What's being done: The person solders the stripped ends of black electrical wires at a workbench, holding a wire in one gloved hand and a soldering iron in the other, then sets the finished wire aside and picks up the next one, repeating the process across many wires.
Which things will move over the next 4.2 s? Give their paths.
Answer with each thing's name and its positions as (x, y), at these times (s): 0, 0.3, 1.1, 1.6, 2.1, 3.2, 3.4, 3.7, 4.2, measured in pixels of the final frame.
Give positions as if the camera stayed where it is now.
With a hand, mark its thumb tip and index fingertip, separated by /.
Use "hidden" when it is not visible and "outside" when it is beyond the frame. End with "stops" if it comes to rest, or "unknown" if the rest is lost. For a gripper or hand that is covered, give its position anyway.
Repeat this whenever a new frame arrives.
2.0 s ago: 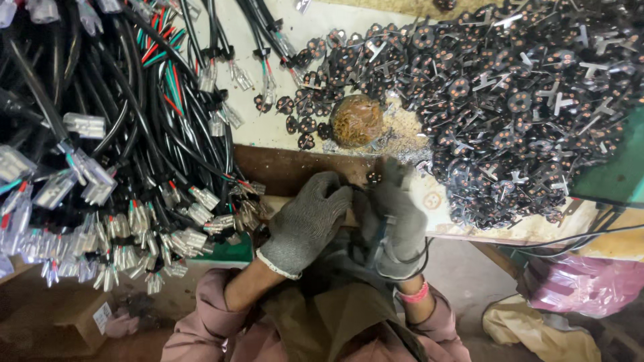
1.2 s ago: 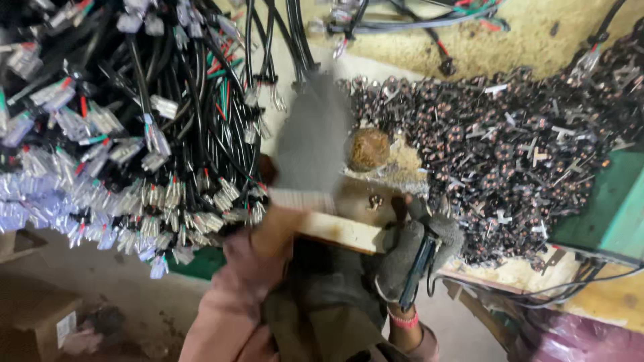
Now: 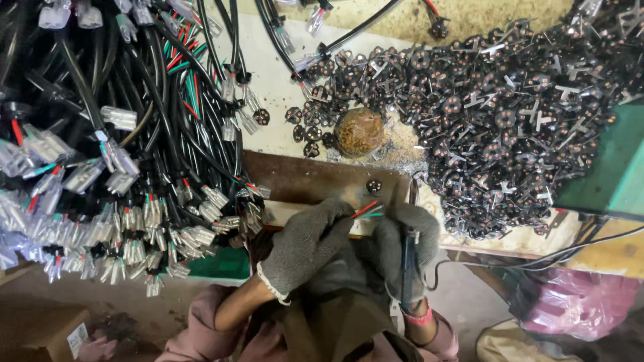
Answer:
blue-handled soldering iron: (410, 246) (413, 245) (421, 252) (417, 249) (402, 245) (400, 264) (400, 264) (398, 264) (392, 265)
black cable with red and green leads: (354, 214) (353, 214) (361, 236) (357, 234) (328, 174) (344, 207) (344, 207) (344, 209) (345, 213)
small black contact disc: (373, 186) (373, 186) (373, 186) (373, 186) (373, 186) (359, 195) stops
left hand: (346, 228)/(345, 218) (344, 223)/(345, 212) (355, 242)/(353, 233) (355, 239)/(355, 228) (337, 178)/(327, 174) (351, 212)/(348, 204) (351, 212)/(347, 205) (351, 213)/(348, 208) (356, 228)/(356, 212)
right hand: (377, 218)/(396, 212) (371, 225)/(400, 212) (386, 221)/(412, 212) (374, 230)/(393, 215) (372, 206)/(401, 200) (383, 251)/(393, 230) (383, 255)/(392, 233) (376, 257)/(387, 240) (372, 253)/(383, 241)

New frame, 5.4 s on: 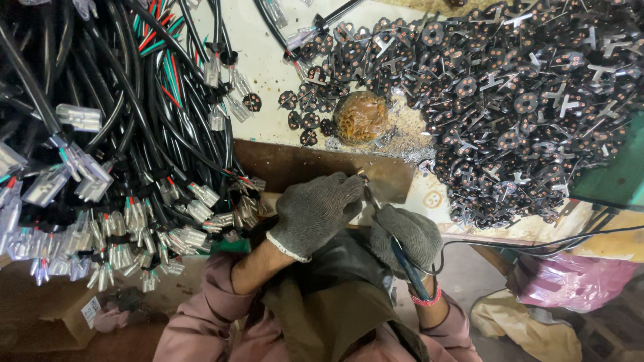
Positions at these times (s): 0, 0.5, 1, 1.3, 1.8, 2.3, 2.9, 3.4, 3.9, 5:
blue-handled soldering iron: (395, 244) (394, 246) (395, 240) (395, 243) (394, 246) (450, 242) (426, 254) (399, 223) (375, 239) (410, 242)
left hand: (358, 204)/(359, 184) (360, 209)/(359, 195) (357, 200)/(358, 187) (358, 204)/(358, 187) (355, 208)/(353, 195) (351, 197)/(353, 181) (353, 193)/(351, 188) (353, 207)/(348, 191) (361, 190)/(354, 182) (352, 212)/(352, 206)
right hand: (377, 232)/(387, 217) (371, 230)/(384, 219) (375, 226)/(385, 213) (373, 229)/(384, 216) (372, 232)/(383, 221) (438, 213)/(437, 206) (419, 227)/(409, 226) (366, 180)/(391, 170) (362, 224)/(370, 208) (374, 210)/(385, 198)

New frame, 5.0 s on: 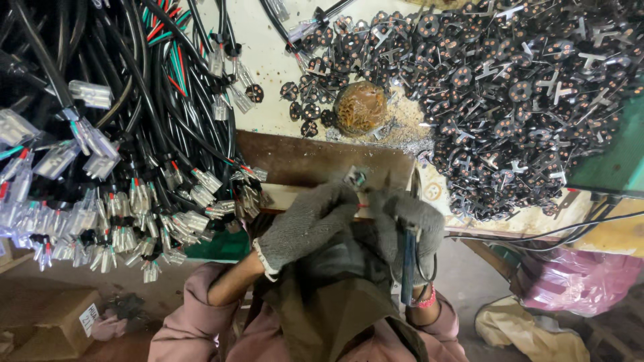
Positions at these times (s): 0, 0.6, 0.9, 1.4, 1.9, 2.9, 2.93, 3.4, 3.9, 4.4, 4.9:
blue-handled soldering iron: (411, 241) (424, 230) (418, 236) (415, 235) (388, 232) (393, 230) (393, 230) (392, 229) (417, 250) (401, 250) (405, 244)
black cable with red and green leads: (347, 193) (354, 198) (344, 175) (324, 108) (351, 204) (358, 189) stops
small black contact disc: (357, 178) (354, 173) (339, 154) (308, 78) (358, 184) (364, 183) stops
left hand: (352, 210)/(353, 204) (358, 210)/(359, 203) (350, 192)/(347, 180) (323, 117)/(323, 112) (348, 212)/(348, 198) (355, 194)/(352, 183) (354, 195)/(352, 182) (355, 194)/(352, 180) (356, 191)/(353, 181) (358, 209)/(356, 194) (360, 197)/(359, 184)
right hand: (374, 210)/(385, 198) (380, 206)/(390, 192) (382, 203)/(403, 192) (384, 200)/(414, 194) (372, 207)/(383, 188) (363, 200)/(372, 175) (363, 199)/(373, 175) (364, 200)/(376, 177) (389, 234)/(390, 216) (387, 244)/(392, 227) (390, 233)/(397, 214)

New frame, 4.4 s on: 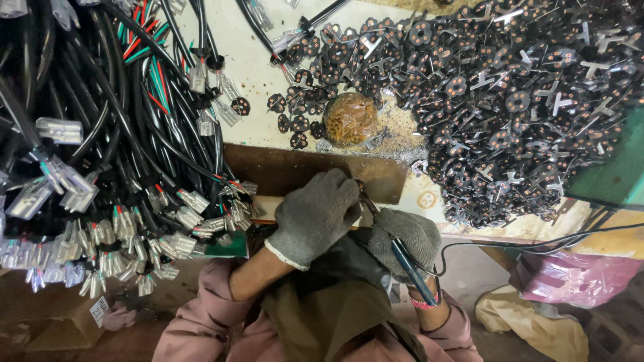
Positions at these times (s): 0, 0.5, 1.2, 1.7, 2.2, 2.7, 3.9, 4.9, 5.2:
blue-handled soldering iron: (399, 248) (404, 241) (397, 245) (393, 248) (394, 243) (395, 248) (404, 219) (416, 230) (418, 235)
black cable with red and green leads: (353, 196) (353, 193) (353, 193) (353, 198) (355, 193) (355, 197) (330, 180) (353, 191) (353, 196)
small black contact disc: (359, 187) (361, 184) (361, 185) hidden hidden hidden (338, 171) (361, 185) (362, 189)
left hand: (355, 209)/(352, 195) (357, 198)/(356, 185) (357, 202)/(357, 185) (362, 215)/(355, 193) (360, 208)/(357, 184) (359, 210)/(356, 193) (331, 178)/(325, 180) (351, 208)/(349, 192) (354, 207)/(355, 194)
right hand: (385, 242)/(390, 225) (388, 230)/(395, 211) (377, 235)/(388, 218) (368, 234)/(381, 220) (373, 236)/(385, 216) (373, 235)/(386, 221) (396, 177)/(411, 163) (396, 204)/(393, 204) (390, 193)/(390, 192)

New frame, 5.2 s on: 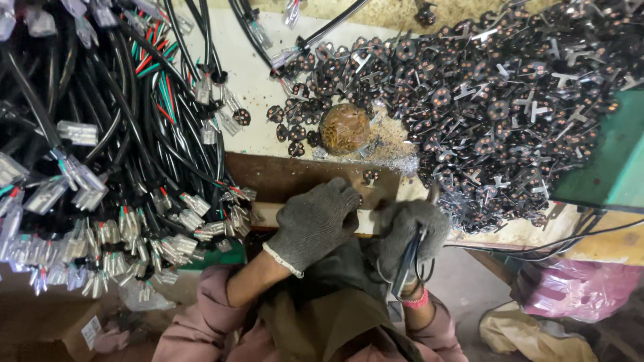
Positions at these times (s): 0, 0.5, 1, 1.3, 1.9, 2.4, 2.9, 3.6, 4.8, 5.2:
blue-handled soldering iron: (415, 246) (426, 233) (416, 226) (414, 225) (445, 261) (415, 238) (414, 254) (420, 248) (412, 251) (418, 244)
black cable with red and green leads: (350, 208) (365, 226) hidden hidden hidden hidden hidden hidden hidden hidden
black cable with red and green leads: hidden hidden outside outside (352, 221) (351, 216) (360, 205) (358, 219) (355, 237) (359, 228)
left hand: (351, 219)/(352, 206) (287, 276)/(273, 241) (259, 85)/(249, 69) (247, 98)/(217, 48) (346, 227)/(347, 220) (352, 229)/(348, 203) (355, 221)/(350, 201) (354, 229)/(353, 215) (346, 233)/(350, 228) (352, 234)/(353, 226)
right hand: (386, 205)/(386, 204) (394, 193)/(399, 184) (401, 185)/(415, 180) (402, 197)/(415, 187) (416, 214)/(418, 200) (372, 214)/(406, 197) (371, 223)/(366, 213) (364, 221)/(368, 209) (368, 227)/(395, 212) (373, 217)/(402, 201)

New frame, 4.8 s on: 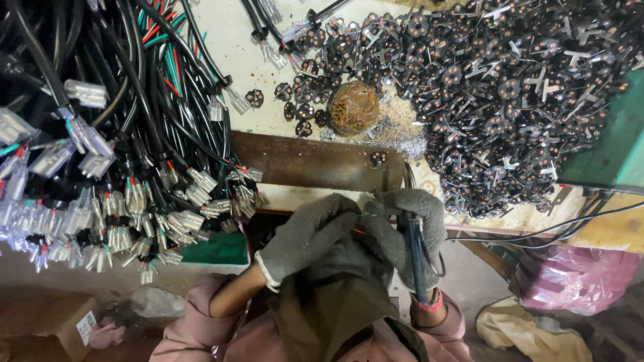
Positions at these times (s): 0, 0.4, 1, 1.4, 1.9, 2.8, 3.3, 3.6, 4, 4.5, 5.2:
blue-handled soldering iron: (415, 241) (421, 234) (396, 228) (388, 232) (401, 248) (398, 243) (398, 242) (399, 245) (409, 239) (404, 239) (399, 242)
black cable with red and green leads: (357, 226) (362, 218) (332, 147) (340, 183) (343, 187) (349, 189) stops
small black contact disc: (377, 159) (377, 159) (368, 175) (358, 173) stops
left hand: (349, 221)/(353, 217) (355, 223)/(356, 215) (349, 148)/(335, 143) (341, 190)/(337, 180) (349, 190)/(343, 186) (357, 195)/(355, 190) (357, 193)/(355, 183) (357, 198)/(353, 191) (357, 199)/(352, 194) (360, 195)/(356, 189) (357, 197)/(351, 195)
right hand: (371, 217)/(398, 202) (376, 207)/(404, 191) (364, 191)/(384, 182) (358, 194)/(381, 181) (389, 232)/(395, 212) (379, 228)/(389, 211) (379, 229)/(389, 212) (377, 233)/(388, 217) (382, 229)/(392, 209) (382, 233)/(387, 215) (378, 228)/(386, 214)

